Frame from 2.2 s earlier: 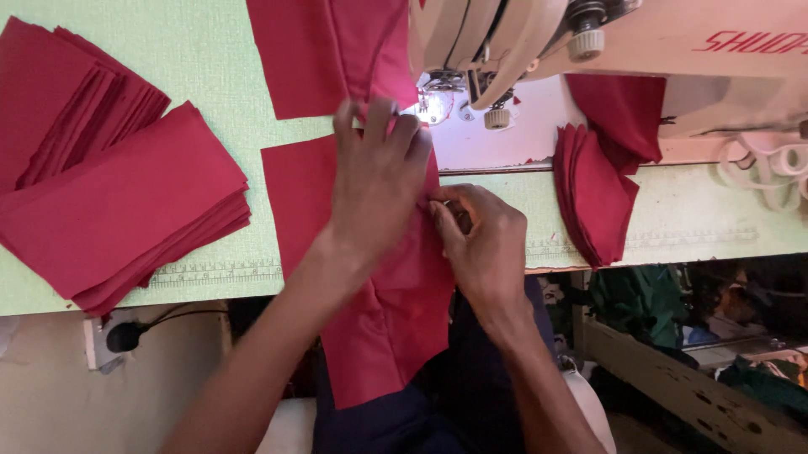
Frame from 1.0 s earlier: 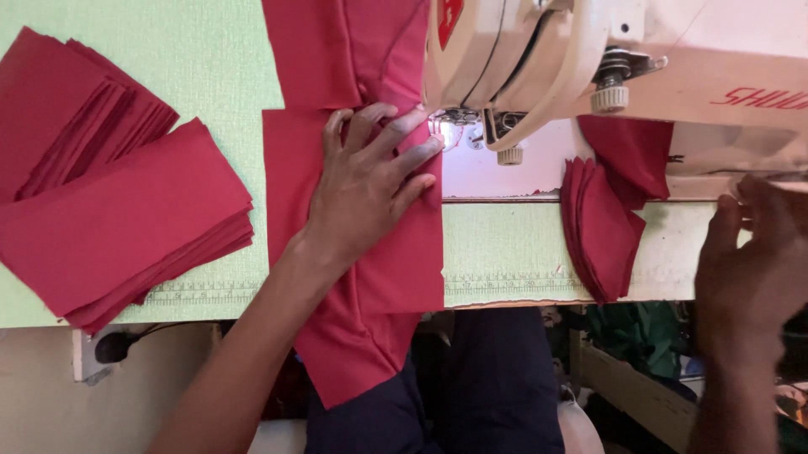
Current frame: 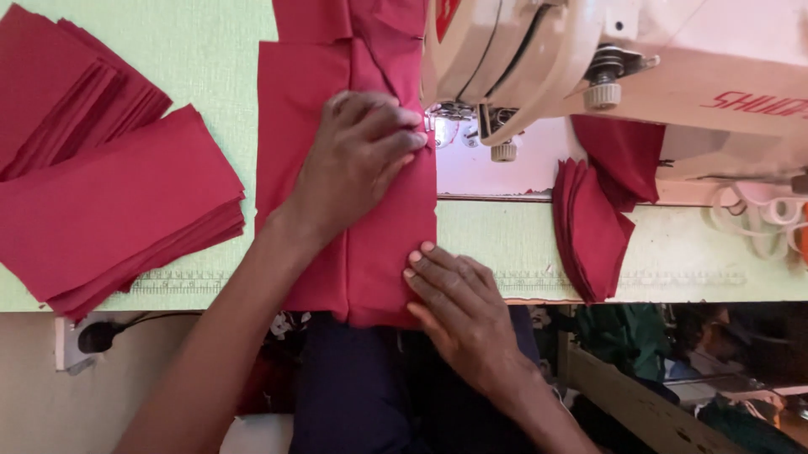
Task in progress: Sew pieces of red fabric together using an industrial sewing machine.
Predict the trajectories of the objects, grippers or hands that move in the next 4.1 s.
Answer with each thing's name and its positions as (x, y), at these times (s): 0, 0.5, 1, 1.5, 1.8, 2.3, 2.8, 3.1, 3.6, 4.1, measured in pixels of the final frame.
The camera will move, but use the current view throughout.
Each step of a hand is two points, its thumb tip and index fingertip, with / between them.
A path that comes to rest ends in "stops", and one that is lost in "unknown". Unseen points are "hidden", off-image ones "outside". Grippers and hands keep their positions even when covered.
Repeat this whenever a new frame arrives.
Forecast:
long red fabric panel: (347, 187) (358, 160) (355, 144) (355, 144) (355, 144) (355, 154) (346, 161) (337, 139) (346, 104) (357, 113)
small curved red fabric piece: (395, 78) (407, 22) (400, 20) (400, 20) (400, 20) (400, 20) (400, 20) (400, 20) hidden hidden
small curved red fabric piece: (601, 230) (601, 230) (601, 230) (601, 230) (601, 230) (601, 230) (601, 230) (601, 230) (603, 209) (602, 213)
small white label: hidden hidden (484, 176) (460, 184) (438, 174) (431, 152) (428, 153) (408, 118) (412, 81) (412, 81)
left hand: (416, 154)/(421, 143) (412, 78)/(421, 19) (467, 184)/(477, 169) (448, 186)/(443, 185) (434, 173)/(430, 169) (427, 189)/(435, 162) (408, 194)/(429, 162) (398, 161)/(416, 139) (421, 176)/(419, 146) (527, 234)/(531, 213)
right hand: (409, 302)/(404, 274) (504, 192)/(501, 183) (490, 177)/(494, 169) (471, 191)/(467, 177) (470, 184)/(465, 178) (445, 152)/(447, 159) (445, 168)/(438, 154) (428, 195)/(421, 179) (561, 228)/(579, 226) (568, 218)/(587, 217)

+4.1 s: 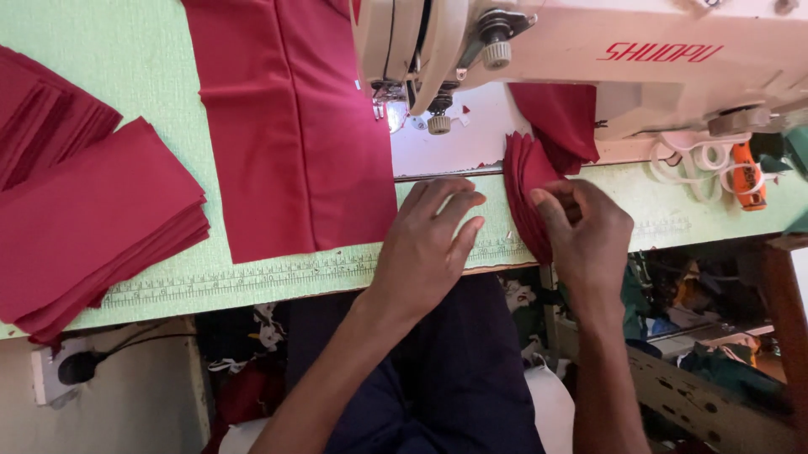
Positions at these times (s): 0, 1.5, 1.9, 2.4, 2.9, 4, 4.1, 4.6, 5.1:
long red fabric panel: (297, 113) (297, 113) (290, 122) (289, 120) (289, 125) (280, 104) (279, 98) (287, 90) (275, 78)
small curved red fabric piece: (545, 187) (359, 235) (366, 183) (368, 180) (359, 189) (352, 149) (353, 144) (356, 129) (340, 89)
left hand: (484, 217)/(485, 196) (371, 188)/(367, 181) (376, 150)/(371, 131) (371, 146)/(368, 119) (384, 182)/(383, 158) (373, 162)/(373, 129) (378, 167)/(372, 130) (367, 180)/(378, 168) (358, 151)/(370, 132)
right hand: (525, 197)/(542, 194) (382, 250)/(375, 255) (394, 203)/(398, 210) (392, 201)/(399, 211) (412, 178)/(396, 167) (403, 153)/(388, 121) (410, 156)/(395, 127) (416, 180)/(388, 153) (674, 169)/(674, 165)

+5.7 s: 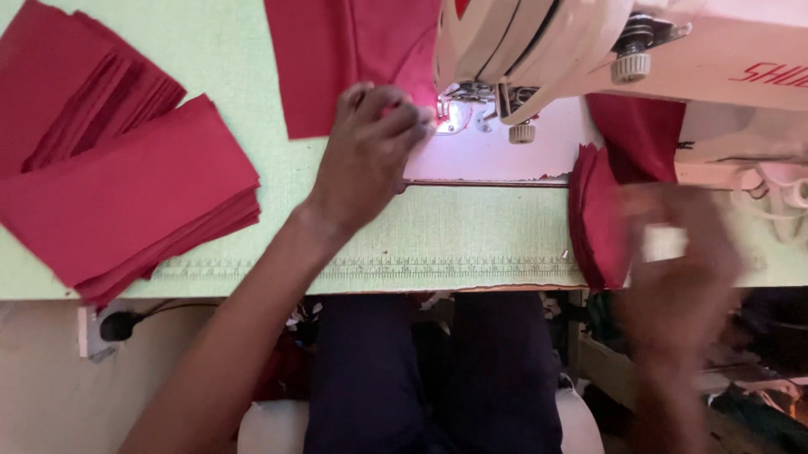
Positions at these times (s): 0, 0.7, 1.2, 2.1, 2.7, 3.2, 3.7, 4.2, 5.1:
long red fabric panel: (126, 189) (132, 201) (320, 233) (385, 266) (390, 259) (390, 259) (382, 261) (383, 261) (367, 253)
small curved red fabric piece: (606, 214) (606, 214) (606, 214) (606, 214) (585, 215) (448, 223) (432, 180) (423, 167) (421, 166)
left hand: (412, 145)/(433, 125) (216, 186)/(197, 192) (381, 263)/(402, 212) (432, 206)/(431, 157) (517, 243)/(513, 212) (446, 202)/(446, 188) (440, 140)/(435, 113) (453, 177)/(443, 151) (443, 185)/(443, 136)
right hand: (631, 205)/(625, 211) (454, 223)/(451, 220) (400, 258)/(408, 233) (582, 266)/(590, 276) (595, 227)/(599, 219) (468, 245)/(482, 235) (446, 220)/(446, 221) (451, 216)/(448, 210) (702, 169)/(722, 145)

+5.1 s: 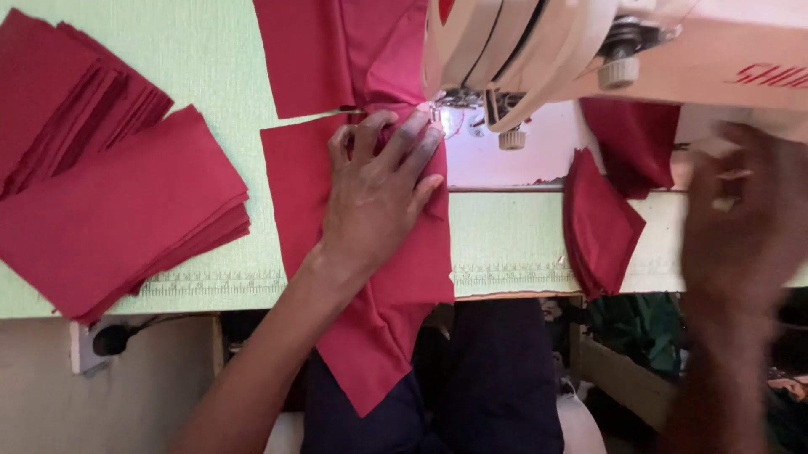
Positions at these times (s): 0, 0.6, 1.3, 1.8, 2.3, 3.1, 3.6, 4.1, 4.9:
long red fabric panel: (362, 246) (368, 239) (354, 180) (363, 167) (358, 153) (356, 145) (359, 163) (362, 159) (377, 149)
small curved red fabric piece: (414, 158) (417, 146) (395, 75) (408, 42) (417, 32) stops
left hand: (437, 178)/(436, 128) (446, 188)/(441, 142) (428, 163)/(432, 149) (425, 66)/(428, 16) (411, 173)/(412, 141) (407, 170)/(409, 140) (400, 172)/(405, 143) (401, 169)/(406, 142) (492, 173)/(502, 164)
right hand: (696, 156)/(715, 131) (708, 207)/(703, 195) (420, 281)/(411, 258) (463, 188)/(472, 212) (530, 146)/(530, 149) (550, 138)/(552, 141) (536, 91)/(535, 105) (525, 99)/(533, 89) (522, 157)/(524, 149)

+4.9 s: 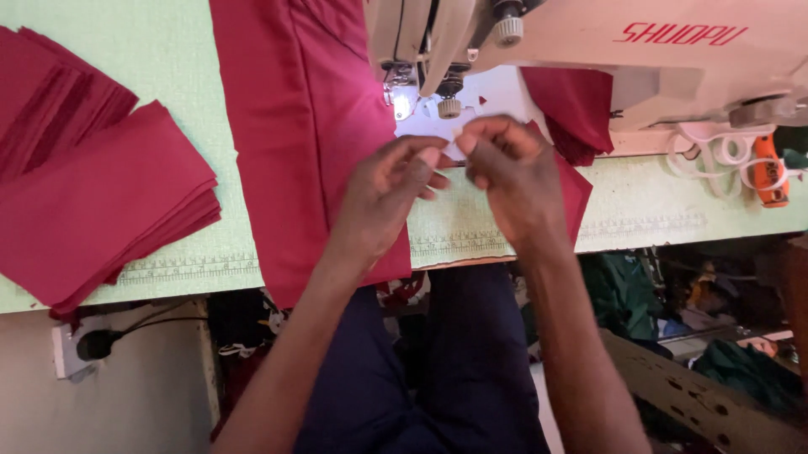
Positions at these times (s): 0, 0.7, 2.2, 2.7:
long red fabric panel: (316, 141) (316, 141) (315, 131) (312, 119)
small white label: (453, 149) (420, 169) (374, 100) (367, 79)
left hand: (430, 156)/(442, 148) (412, 176)/(407, 173) (374, 139)/(387, 118) (392, 160)/(392, 141)
right hand: (461, 140)/(463, 132) (436, 181)/(432, 176) (406, 186)/(398, 168) (533, 211)/(548, 200)

